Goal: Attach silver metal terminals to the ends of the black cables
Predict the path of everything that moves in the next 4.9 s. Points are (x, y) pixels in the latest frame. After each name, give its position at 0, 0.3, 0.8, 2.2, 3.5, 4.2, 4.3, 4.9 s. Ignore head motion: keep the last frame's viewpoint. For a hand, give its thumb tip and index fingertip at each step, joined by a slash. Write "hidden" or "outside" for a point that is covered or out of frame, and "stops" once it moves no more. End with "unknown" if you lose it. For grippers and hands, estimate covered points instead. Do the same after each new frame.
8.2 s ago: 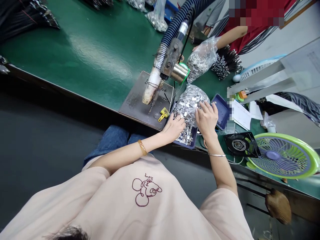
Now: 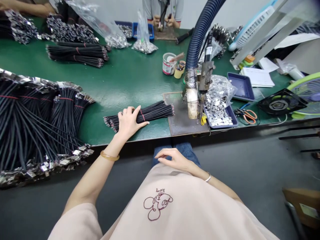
black cable bundle with red band: (140, 119) (140, 118) (142, 126) (153, 149) (146, 123) (148, 124) stops
black cable bundle with red band: (138, 113) (139, 112) (136, 113) (136, 113) (136, 113) (47, 147) (55, 164) (122, 173)
left hand: (147, 122)/(139, 108) (149, 122)/(146, 114) (146, 130)/(143, 123) (140, 175)/(138, 173) (139, 122)/(130, 121) outside/(13, 129) (24, 174)/(45, 167) (127, 174)/(134, 167)
right hand: (158, 160)/(155, 160) (149, 162)/(146, 162) (161, 138)/(157, 128) (140, 127)/(152, 137) (162, 147)/(157, 143) (141, 177)/(133, 166) (134, 185)/(123, 156) (126, 155)/(130, 152)

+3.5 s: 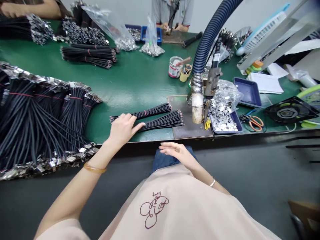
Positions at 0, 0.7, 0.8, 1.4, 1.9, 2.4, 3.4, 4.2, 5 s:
black cable bundle with red band: (142, 114) (59, 146) (66, 162) (125, 173) (122, 178) (124, 177) (153, 152) (138, 156) (113, 124)
left hand: (144, 124)/(135, 122) (6, 152)/(32, 128) (39, 170)/(58, 165) (129, 174)/(136, 167) (130, 179)/(135, 174) (128, 185)/(127, 184) (148, 160)/(144, 160) (131, 168)/(132, 171) (117, 150)/(109, 152)
right hand: (165, 150)/(160, 145) (143, 179)/(135, 167) (136, 187)/(127, 157) (130, 156)/(134, 153) (126, 162)/(130, 155) (127, 163)/(130, 158) (137, 151)/(159, 151) (127, 133)/(142, 140) (181, 169)/(169, 157)

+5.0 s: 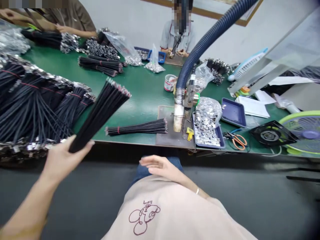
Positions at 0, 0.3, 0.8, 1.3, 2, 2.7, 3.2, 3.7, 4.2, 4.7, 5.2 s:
black cable bundle with red band: (136, 129) (136, 129) (138, 127) (135, 129) (143, 130) (144, 129) (145, 130) (144, 132) stops
black cable bundle with red band: (95, 120) (139, 102) (143, 109) stops
silver metal terminal: hidden hidden hidden hidden hidden hidden hidden hidden (203, 132) (184, 144) (182, 143)
left hand: (92, 144)/(85, 146) (141, 109)/(125, 108) (147, 127)/(138, 114) (149, 131)/(143, 123) (159, 131)/(154, 123) (156, 125)/(153, 124) (157, 127)/(154, 125) (160, 124)/(155, 125) (172, 134)/(172, 134) (178, 146)/(179, 148) (180, 145)/(179, 147)
right hand: (147, 172)/(141, 160) (198, 177)/(193, 170) (208, 124)/(203, 120) (204, 125)/(203, 119) (199, 150)/(193, 146) (196, 150)/(192, 149) (215, 161)/(208, 163) (206, 137)/(207, 139) (203, 132)/(204, 135) (188, 147)/(187, 146) (183, 146)/(181, 146)

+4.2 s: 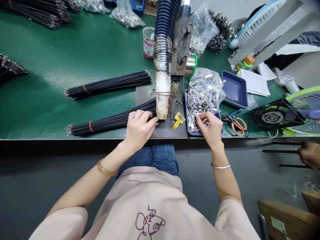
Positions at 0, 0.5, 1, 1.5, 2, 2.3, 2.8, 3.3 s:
silver metal terminal: (198, 118) (172, 137) (169, 136) (169, 137) (169, 136) (171, 132) stops
left hand: (155, 123)/(155, 122) (164, 141)/(165, 143) (167, 139)/(165, 141) (166, 141)/(166, 145) (169, 138)/(167, 140) (169, 134)/(169, 137) stops
right hand: (199, 117)/(199, 122) (178, 140)/(177, 141) (171, 139)/(169, 139) (172, 141)/(169, 144) (175, 143)/(173, 143) (179, 138)/(177, 138) (174, 139)/(174, 139) (175, 136)/(174, 137)

